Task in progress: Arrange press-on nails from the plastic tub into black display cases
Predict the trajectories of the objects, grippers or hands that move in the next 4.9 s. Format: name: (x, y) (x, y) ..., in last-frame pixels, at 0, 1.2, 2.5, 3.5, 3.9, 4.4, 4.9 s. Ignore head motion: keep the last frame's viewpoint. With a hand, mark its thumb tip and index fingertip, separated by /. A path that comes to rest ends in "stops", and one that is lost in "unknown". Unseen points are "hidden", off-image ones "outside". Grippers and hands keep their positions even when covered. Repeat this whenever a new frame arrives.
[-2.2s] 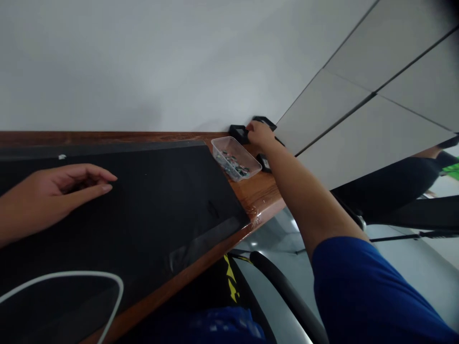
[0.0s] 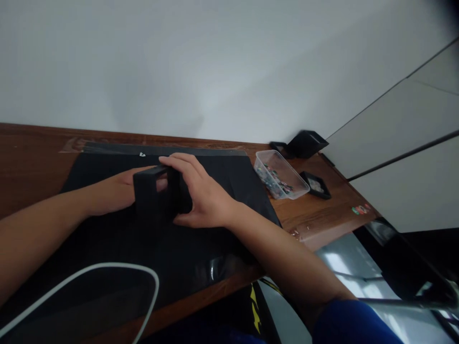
black hinged display case: (159, 194) (170, 196) (170, 194) (180, 197) (184, 202) (189, 213) (183, 205)
left hand: (168, 183)/(166, 175) (160, 169)/(173, 165) (182, 219)/(174, 155) (181, 220)/(183, 171) (183, 224)/(188, 182) (185, 233)/(198, 186) (190, 237)/(182, 171)
right hand: (174, 216)/(152, 161) (160, 251)/(147, 176) (177, 229)/(169, 162) (215, 190)/(179, 175) (223, 188)/(185, 183) (200, 212)/(188, 196) (222, 186)/(212, 189)

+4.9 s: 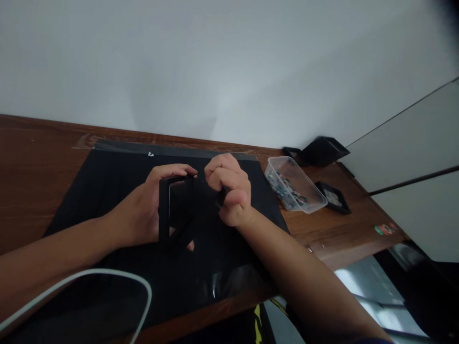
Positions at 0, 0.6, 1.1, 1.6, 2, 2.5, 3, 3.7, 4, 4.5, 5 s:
black hinged display case: (188, 212) (182, 196) (209, 204) (201, 190) (196, 196) (185, 175) (185, 176) (186, 175) (196, 190) stops
bright green patterned press-on nail: hidden hidden hidden hidden hidden hidden hidden (284, 147) (255, 148) (196, 210) (193, 202)
left hand: (193, 246)/(189, 175) (190, 209)/(181, 169) (178, 194)/(185, 203) (176, 202)/(192, 208) (190, 241)/(211, 205) (189, 214)/(196, 182) (188, 214)/(197, 184) (186, 219)/(199, 185) (192, 226)/(205, 201) (194, 217)/(201, 199) (193, 204)/(192, 201)
right hand: (233, 198)/(220, 197) (241, 164)/(223, 194) (252, 147)/(231, 179) (240, 150)/(233, 139) (276, 134)/(266, 132) (276, 179)/(276, 180) (270, 180)/(272, 180) (282, 150)/(281, 156) (256, 149)/(251, 156) (195, 213)/(201, 219) (188, 212)/(200, 211)

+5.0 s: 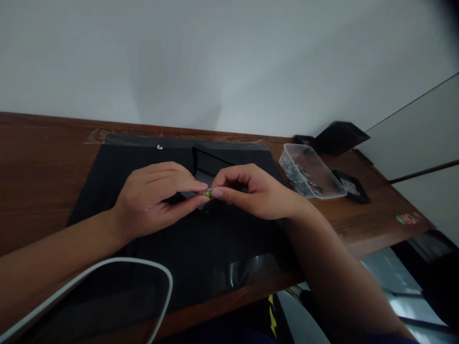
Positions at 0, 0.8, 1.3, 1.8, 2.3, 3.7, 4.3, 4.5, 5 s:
bright green patterned press-on nail: (208, 193) (206, 186) (205, 182) (197, 175) (202, 181) (205, 185) stops
gray-green press-on nail: hidden hidden hidden hidden hidden hidden hidden (293, 151) (326, 141)
left hand: (207, 195)/(207, 191) (204, 187)/(203, 186) (204, 183)/(204, 183) (199, 176)/(196, 177) (202, 185)/(200, 184) (202, 187)/(205, 182) (205, 188)/(206, 177) (206, 188)/(205, 178) (202, 185)/(205, 183)
right hand: (204, 202)/(215, 202) (203, 192)/(212, 195) (201, 193)/(206, 186) (220, 188)/(225, 183) (237, 169)/(242, 168) unknown

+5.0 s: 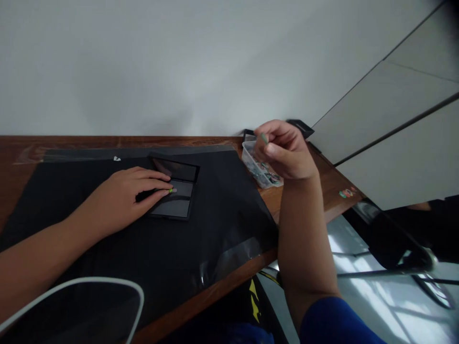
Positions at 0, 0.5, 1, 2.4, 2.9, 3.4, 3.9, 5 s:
gray-green press-on nail: (264, 139) (215, 194) (182, 190) (180, 193) (180, 191) hidden hidden hidden
left hand: (167, 191)/(173, 189) (168, 193)/(171, 191) (168, 192)/(167, 192) (171, 195)/(182, 187) (174, 197)/(178, 191) (173, 198)/(173, 194) (172, 203)/(170, 208) (166, 194)/(166, 193)
right hand: (258, 144)/(247, 132) (216, 212)/(203, 195) (190, 189)/(175, 190) (182, 197)/(180, 193) (184, 190)/(183, 194) (182, 192)/(186, 193) (181, 198)/(180, 198) (168, 204)/(170, 197)

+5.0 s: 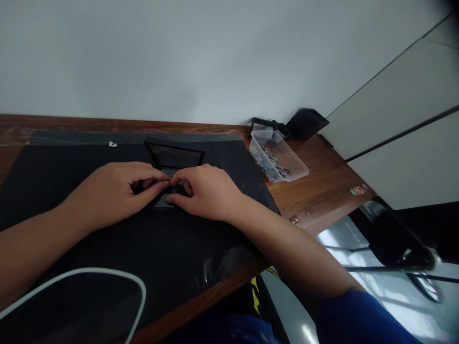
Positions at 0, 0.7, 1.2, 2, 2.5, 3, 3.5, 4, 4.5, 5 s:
left hand: (166, 185)/(167, 184) (165, 177)/(145, 186) (166, 183)/(158, 181) (163, 182)/(165, 172) (165, 183)/(167, 173) (165, 186)/(157, 178) (165, 187)/(156, 179) (166, 187)/(159, 177) (167, 186)/(163, 179) (166, 190)/(173, 183)
right hand: (168, 196)/(171, 188) (185, 187)/(179, 187) (180, 191)/(182, 193) (175, 182)/(179, 185) (179, 183)/(173, 178) (175, 187)/(165, 180) (174, 186)/(162, 182) (172, 184)/(163, 173) (169, 184)/(166, 176) (170, 187)/(171, 181)

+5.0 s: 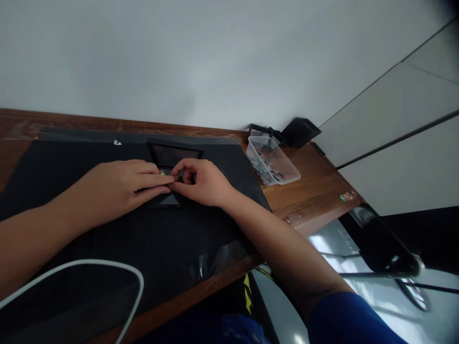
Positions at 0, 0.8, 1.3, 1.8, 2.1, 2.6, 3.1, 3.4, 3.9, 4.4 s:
left hand: (167, 188)/(173, 182) (171, 182)/(171, 173) (164, 183)/(160, 170) (164, 185)/(156, 174) (162, 182)/(165, 171) (163, 183)/(161, 173) (164, 182)/(162, 175) (164, 181)/(164, 178) (163, 177)/(159, 178) (163, 176)/(163, 169)
right hand: (171, 186)/(171, 180) (171, 183)/(177, 184) (173, 188)/(178, 182) (172, 190)/(173, 180) (172, 190)/(162, 178) (167, 193)/(162, 181) (170, 191)/(170, 184) (179, 184)/(174, 184) (181, 184)/(175, 181) (183, 185)/(174, 183)

